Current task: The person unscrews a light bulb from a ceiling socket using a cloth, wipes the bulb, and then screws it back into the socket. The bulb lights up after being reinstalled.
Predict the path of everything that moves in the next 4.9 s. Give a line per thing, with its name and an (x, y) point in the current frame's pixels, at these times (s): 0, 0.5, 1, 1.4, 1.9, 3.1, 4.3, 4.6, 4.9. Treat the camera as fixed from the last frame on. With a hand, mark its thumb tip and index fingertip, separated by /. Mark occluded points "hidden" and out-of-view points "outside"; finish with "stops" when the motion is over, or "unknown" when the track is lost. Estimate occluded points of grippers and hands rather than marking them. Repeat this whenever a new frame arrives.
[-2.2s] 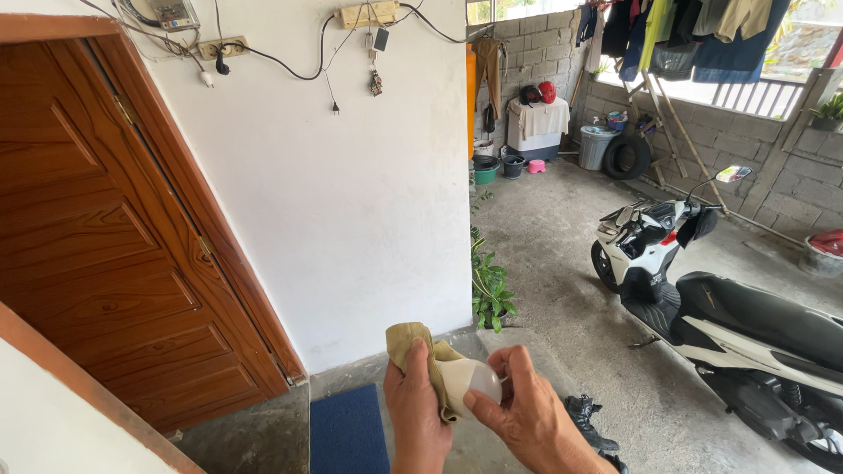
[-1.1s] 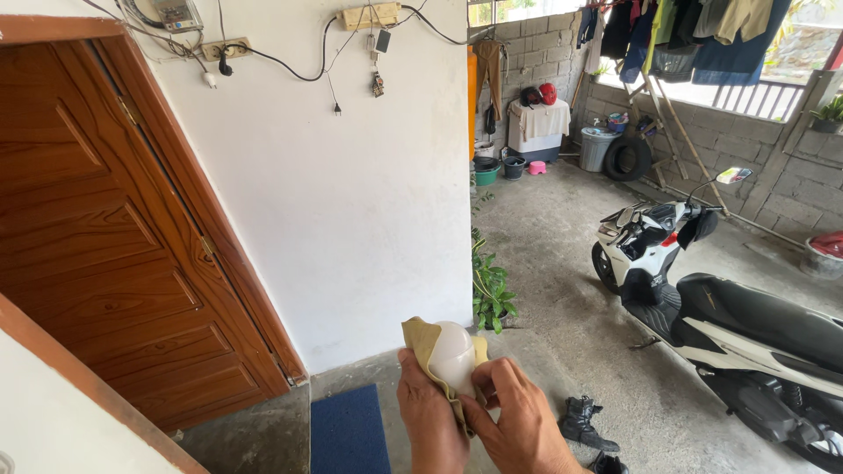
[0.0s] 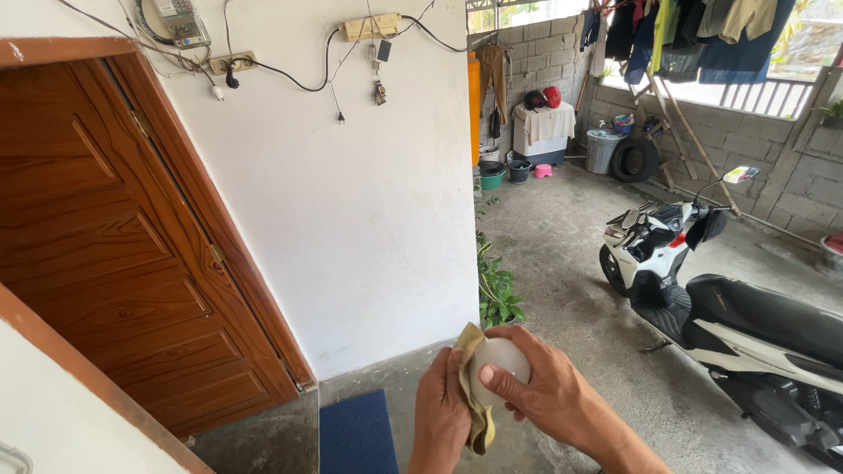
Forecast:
white light bulb: (497, 367) (511, 353) (510, 378) (508, 365) (505, 374) (506, 376) (499, 392) (499, 352) (467, 374)
yellowish cloth: (470, 386) (482, 393) (485, 387) (482, 379) (484, 391) (474, 390) (425, 372) (443, 382) (425, 368)
left hand: (457, 353)/(480, 367) (448, 363)/(476, 354) (506, 405)/(488, 377) (488, 402)/(473, 370) (511, 407)/(485, 381) (498, 380)/(496, 363) (420, 357)/(432, 344) (377, 386)/(457, 331) (457, 351)/(457, 344)
right hand: (479, 362)/(488, 347) (507, 361)/(484, 331) (535, 404)/(487, 357) (495, 370)/(502, 354) (508, 393)/(490, 341) (515, 377)/(498, 341) (492, 420)/(479, 364) (522, 359)/(507, 332) (478, 392)/(475, 361)

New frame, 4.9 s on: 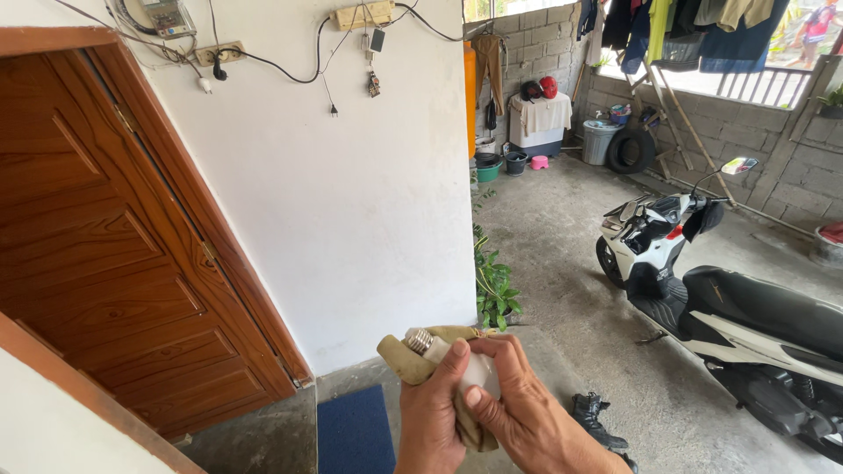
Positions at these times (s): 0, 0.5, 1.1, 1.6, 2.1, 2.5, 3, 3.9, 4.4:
white light bulb: (464, 369) (470, 371) (469, 400) (482, 400) (443, 394) (459, 393) (472, 349) (421, 343) (415, 359)
yellowish cloth: (421, 363) (416, 355) (424, 348) (435, 369) (423, 351) (434, 337) (478, 309) (463, 339) (453, 352)
left hand: (453, 346)/(453, 338) (440, 337)/(453, 342) (438, 333)/(444, 342) (429, 335)/(438, 347) (429, 347)/(437, 341) (423, 341)/(440, 337) (485, 362)/(451, 347) (434, 337)/(422, 342) (433, 358)/(405, 339)
right hand: (475, 388)/(471, 355) (466, 381)/(465, 346) (477, 396)/(469, 361) (489, 409)/(479, 373) (447, 422)/(441, 398) (462, 359)/(470, 340) (492, 311)/(484, 308) (454, 367)/(450, 323) (445, 368)/(447, 334)

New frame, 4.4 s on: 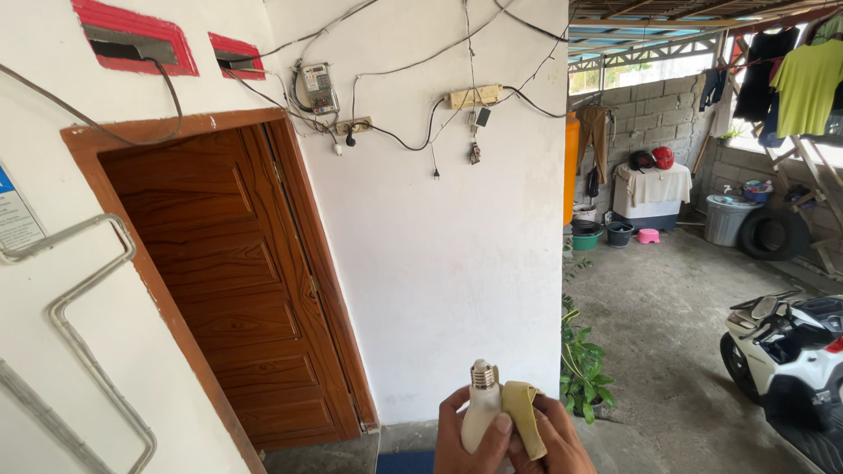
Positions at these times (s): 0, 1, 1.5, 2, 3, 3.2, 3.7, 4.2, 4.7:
white light bulb: (482, 412) (496, 354) (553, 257) (566, 145) outside outside outside outside hidden
yellowish cloth: (523, 415) (456, 343) (494, 246) (534, 224) (395, 115) (357, 86) (353, 12) outside outside
left hand: (501, 415)/(474, 390) (478, 350)/(492, 331) (518, 296)/(505, 234) (531, 196)/(508, 103) (482, 35)/outside (484, 23)/outside outside outside unknown
right hand: (512, 429)/(518, 394) (487, 385)/(510, 324) (541, 277)/(571, 224) (544, 175)/(605, 89) outside outside outside outside unknown

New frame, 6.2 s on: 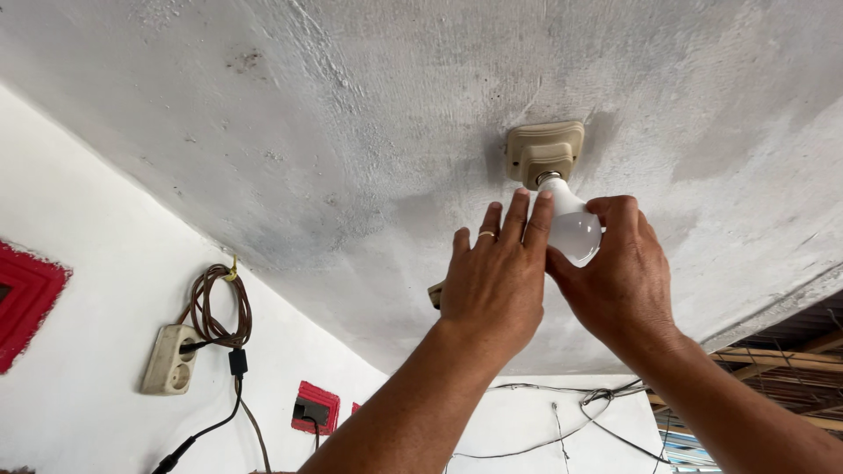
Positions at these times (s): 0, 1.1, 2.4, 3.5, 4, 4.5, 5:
right hand: (547, 252)/(597, 211) (545, 238)/(581, 191) (569, 209)/(581, 212) (561, 223)/(579, 204) (561, 222)/(582, 203) (573, 220)/(593, 207) (580, 210)/(590, 205)

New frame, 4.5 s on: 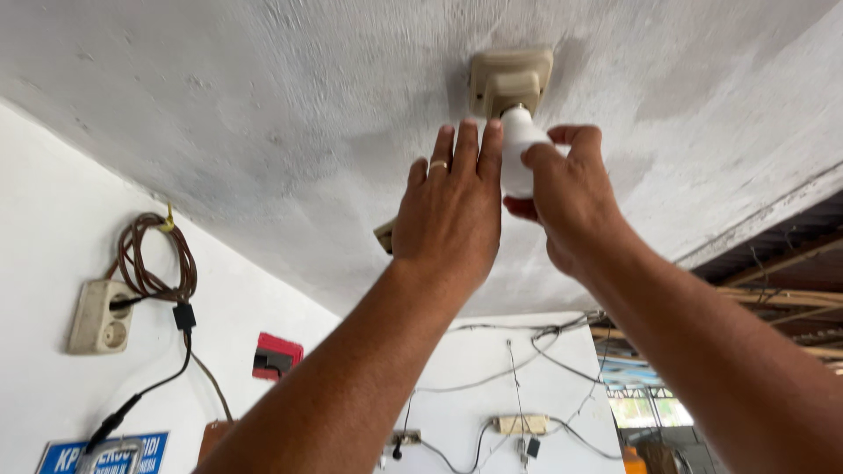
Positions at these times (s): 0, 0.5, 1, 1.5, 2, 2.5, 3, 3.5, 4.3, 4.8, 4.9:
left hand: (481, 201)/(487, 125) (489, 201)/(491, 122) (489, 206)/(483, 120) (493, 206)/(490, 119) (490, 206)/(487, 118) (493, 205)/(485, 114) (499, 226)/(490, 115) (501, 230)/(495, 110) (500, 223)/(490, 115) (499, 198)/(500, 101) (502, 197)/(501, 101)
right hand: (531, 150)/(552, 139) (539, 138)/(549, 136) (535, 143)/(553, 138) (540, 134)/(547, 138) (552, 134)/(557, 145) (533, 138)/(547, 157) (532, 134)/(555, 135) (541, 133)/(547, 137) (552, 131)/(546, 136) (549, 123)/(523, 123) (551, 122)/(525, 123)

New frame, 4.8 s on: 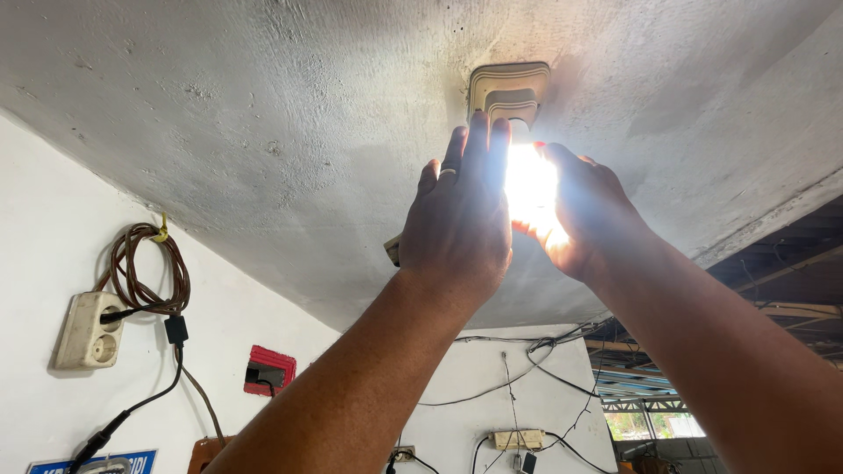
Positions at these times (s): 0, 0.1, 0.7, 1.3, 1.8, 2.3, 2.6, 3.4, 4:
white light bulb: (528, 175) (529, 175) (525, 177) (524, 178) (523, 175) (521, 174) (521, 172) (519, 163) (508, 159)
yellowish cloth: (393, 250) (393, 251) (394, 252) (394, 252) (398, 256) (396, 258) (397, 258) (397, 265) (396, 320)
left hand: (494, 215)/(495, 120) (497, 214)/(497, 121) (496, 222)/(491, 133) (498, 226)/(494, 131) (503, 238)/(491, 138) (506, 248)/(489, 139) (505, 245)/(489, 142) (502, 220)/(489, 132) (489, 255)/(486, 192)
right hand: (543, 142)/(517, 141) (546, 142)/(519, 142) (532, 147)/(525, 151) (529, 145)/(520, 157) (524, 140)/(521, 161) (518, 144)/(522, 161) (520, 141)/(508, 163) (525, 147)/(550, 142) (510, 236)/(542, 194)

